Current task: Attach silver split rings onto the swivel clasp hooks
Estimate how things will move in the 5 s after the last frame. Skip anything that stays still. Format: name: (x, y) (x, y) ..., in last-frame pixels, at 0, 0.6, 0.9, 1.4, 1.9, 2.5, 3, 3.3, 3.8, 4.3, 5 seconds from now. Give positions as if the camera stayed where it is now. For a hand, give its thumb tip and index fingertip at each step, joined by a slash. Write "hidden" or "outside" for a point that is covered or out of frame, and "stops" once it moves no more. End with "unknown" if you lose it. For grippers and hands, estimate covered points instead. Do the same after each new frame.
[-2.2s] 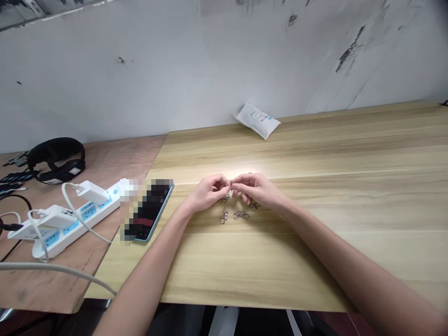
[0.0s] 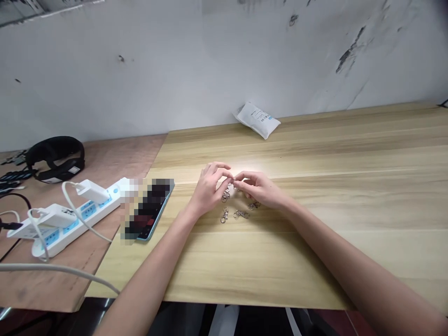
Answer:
silver swivel clasp: (233, 182) (227, 183) (233, 179) (228, 182) (229, 175) (246, 173) stops
silver split ring: (230, 177) (227, 177) (231, 177) (229, 175) (227, 174) (214, 177) hidden hidden hidden hidden hidden
left hand: (229, 178)/(232, 180) (225, 176)/(227, 177) (226, 176)/(229, 178) (225, 179)/(228, 182) (225, 176)/(227, 178) (213, 176)/(215, 179) (229, 183)/(230, 186) (230, 180)/(232, 181) (236, 178)/(234, 182) (235, 176)/(229, 183) (235, 180)/(233, 184)
right hand: (235, 183)/(232, 186) (231, 183)/(235, 186) (236, 181)/(237, 186) (232, 189)/(230, 196) (235, 179)/(231, 178) (252, 172)/(250, 174) (247, 175)/(245, 176) (240, 179)/(238, 181) (236, 183)/(232, 184) (228, 189)/(233, 192) (236, 178)/(236, 186)

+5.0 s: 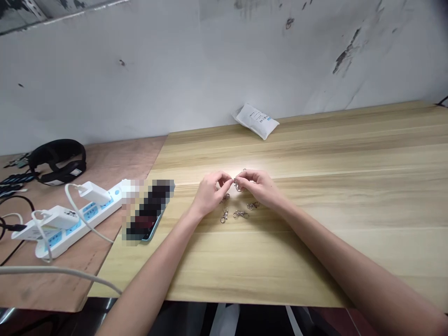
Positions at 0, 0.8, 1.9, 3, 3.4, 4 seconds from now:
silver swivel clasp: (235, 182) (234, 183) (233, 181) (234, 180) (226, 177) (232, 183)
silver split ring: (232, 180) (232, 182) (230, 180) (232, 178) (224, 175) (230, 181)
left hand: (235, 181)/(233, 185) (232, 184)/(233, 185) (234, 180)/(233, 185) (228, 180)/(230, 182) (223, 176)/(224, 179) (228, 182)/(229, 185)
right hand: (237, 179)/(236, 186) (237, 183)/(236, 187) (237, 181)/(234, 187) (235, 183)/(233, 175) (255, 163)/(255, 160) (236, 182)/(238, 188)

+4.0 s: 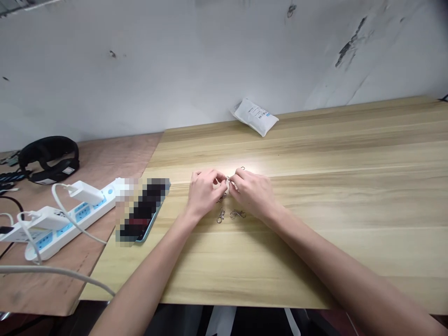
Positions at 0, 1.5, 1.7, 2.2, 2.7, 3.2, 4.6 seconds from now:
silver swivel clasp: (228, 182) (246, 171) stops
silver split ring: (226, 180) (217, 181) (219, 184) (219, 184) (219, 184) (219, 184) hidden
silver swivel clasp: (207, 203) (207, 203) (207, 203) (207, 203) (212, 203) (216, 200) (234, 189)
left hand: (224, 181)/(225, 183) (215, 183)/(216, 184) (215, 192)/(219, 192) (208, 197)/(210, 196) (213, 203)/(218, 203) (218, 200)/(219, 204) (228, 189)/(233, 188)
right hand: (232, 181)/(234, 186) (249, 167)/(246, 171) (250, 169)/(246, 172) (264, 198)/(260, 182) (259, 226)/(251, 220) (256, 232)/(250, 225) (234, 191)/(237, 201)

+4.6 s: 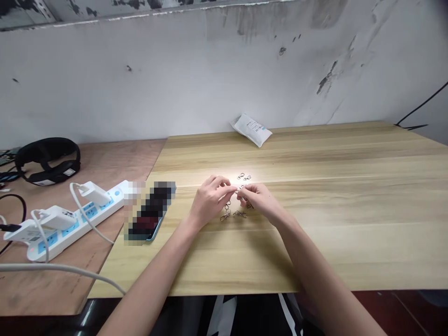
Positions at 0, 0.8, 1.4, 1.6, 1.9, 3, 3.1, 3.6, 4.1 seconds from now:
silver swivel clasp: (238, 190) (226, 188) (223, 186) (232, 186) (250, 180) hidden hidden hidden (255, 177)
silver split ring: (236, 189) (226, 183) (224, 186) (223, 188) (223, 188) hidden hidden hidden hidden
left hand: (233, 191)/(237, 190) (222, 185)/(224, 185) (223, 188)/(225, 189) (217, 188)/(219, 190) (220, 193)/(222, 193) (227, 199)/(231, 200) (228, 199)/(230, 200) (231, 200)/(231, 201) (229, 196)/(230, 198)
right hand: (238, 192)/(240, 201) (233, 199)/(234, 200) (235, 185)/(232, 193) (240, 185)/(236, 192) (255, 180)/(252, 182) (237, 187)/(239, 195) (237, 187)/(239, 195) (237, 189)/(240, 197) (233, 197)/(233, 199)

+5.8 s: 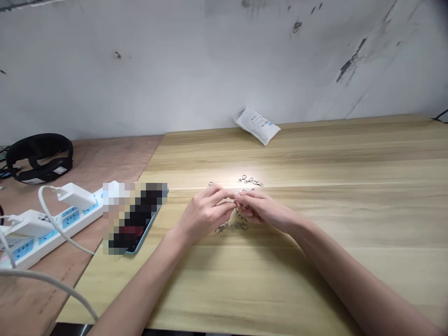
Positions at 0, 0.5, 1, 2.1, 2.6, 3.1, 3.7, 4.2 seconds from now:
silver swivel clasp: (237, 199) (229, 196) (225, 192) (230, 197) (248, 181) (253, 183) hidden hidden
silver split ring: (234, 199) (226, 195) (223, 189) (227, 196) (222, 192) hidden hidden hidden
silver swivel clasp: hidden hidden hidden hidden (237, 207) (237, 207) (237, 204) (235, 191)
left hand: (229, 207)/(235, 210) (223, 196)/(225, 197) (221, 190)/(222, 192) (226, 198)/(229, 202) (217, 194)/(218, 196) (228, 202)/(233, 199) (232, 201)/(232, 204) (232, 193)/(233, 198)
right hand: (234, 198)/(249, 211) (233, 198)/(230, 202) (241, 193)/(227, 193) (242, 200)/(231, 207) (253, 185)/(247, 189) (259, 183)/(252, 184) (252, 187)/(246, 188) (236, 195)/(237, 206)

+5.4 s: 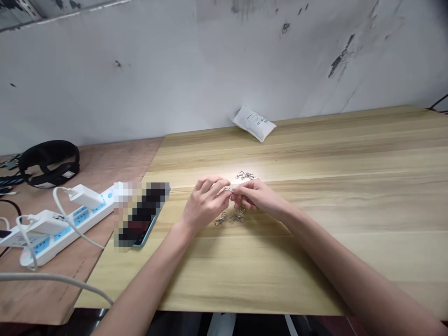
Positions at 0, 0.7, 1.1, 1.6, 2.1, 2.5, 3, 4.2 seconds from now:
silver swivel clasp: (232, 190) (227, 193) (228, 194) (231, 190) (225, 192) (239, 176) (255, 173) (260, 176)
silver split ring: (230, 189) (226, 188) (226, 188) (228, 189) (222, 191) (220, 194) (225, 199) hidden
silver swivel clasp with ring: (221, 220) (221, 220) (221, 220) (221, 220) (221, 220) (221, 220) (224, 219) (229, 195)
left hand: (227, 194)/(232, 196) (221, 188)/(223, 189) (222, 188)/(224, 189) (224, 191)/(227, 192) (221, 192)/(224, 193) (217, 193)/(218, 195) (228, 217)/(229, 220) (226, 193)/(230, 192)
right hand: (231, 189)/(236, 204) (232, 195)/(234, 199) (231, 193)/(232, 199) (232, 193)/(231, 196) (229, 196)/(221, 200) (244, 180)/(236, 177) (257, 172)/(251, 173) (228, 191)/(225, 199)

